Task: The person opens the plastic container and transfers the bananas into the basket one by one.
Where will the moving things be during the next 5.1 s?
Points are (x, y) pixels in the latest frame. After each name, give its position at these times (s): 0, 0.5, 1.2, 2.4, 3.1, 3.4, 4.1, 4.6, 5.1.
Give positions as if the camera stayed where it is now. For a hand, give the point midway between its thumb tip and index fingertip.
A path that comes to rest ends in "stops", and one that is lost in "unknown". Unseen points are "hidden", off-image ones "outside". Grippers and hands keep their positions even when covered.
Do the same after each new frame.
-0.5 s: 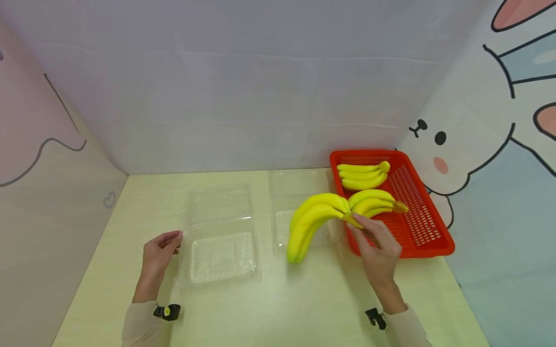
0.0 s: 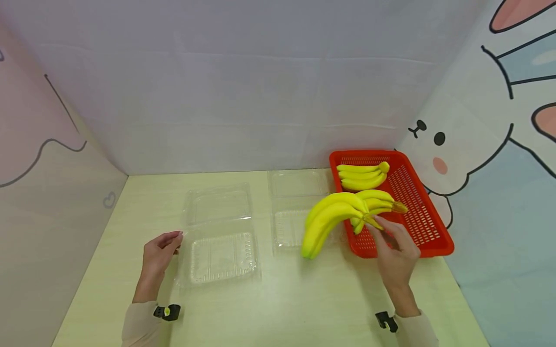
large bunch of yellow bananas: (330, 213) (349, 211) (376, 210) (396, 219) (392, 225) (390, 225) (385, 226) stops
right hand: (372, 223) (392, 224) (418, 227) (438, 235) (432, 236) (428, 236) (421, 233) (415, 234) (413, 239)

